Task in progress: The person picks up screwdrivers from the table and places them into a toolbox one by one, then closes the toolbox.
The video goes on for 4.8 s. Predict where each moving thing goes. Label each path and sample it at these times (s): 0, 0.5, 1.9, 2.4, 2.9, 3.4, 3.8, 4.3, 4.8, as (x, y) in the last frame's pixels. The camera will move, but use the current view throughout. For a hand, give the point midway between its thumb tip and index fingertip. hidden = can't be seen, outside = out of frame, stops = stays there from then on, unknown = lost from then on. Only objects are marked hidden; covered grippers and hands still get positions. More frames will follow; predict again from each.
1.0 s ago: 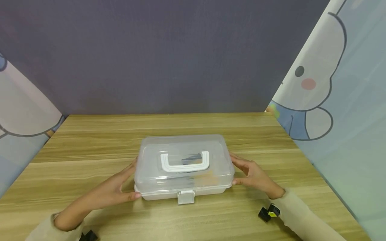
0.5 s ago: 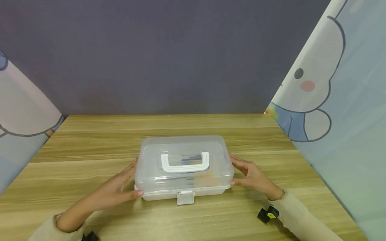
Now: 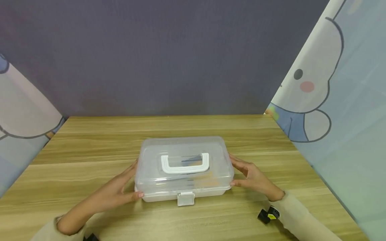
white plastic toolbox latch: (186, 199) (186, 199) (186, 199) (186, 199) (186, 199) (186, 199) (186, 199) (185, 201) (186, 207)
right hand: (229, 174) (230, 173) (225, 189) (208, 206) (204, 215) (205, 212) (202, 212) (202, 211) (201, 216)

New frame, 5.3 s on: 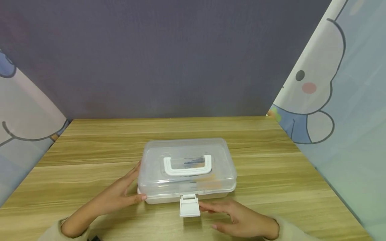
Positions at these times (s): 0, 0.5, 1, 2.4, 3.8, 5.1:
white plastic toolbox latch: (189, 208) (189, 198) (189, 193) (189, 197) stops
right hand: (205, 219) (199, 208) (196, 203) (197, 208) (188, 198) (196, 189)

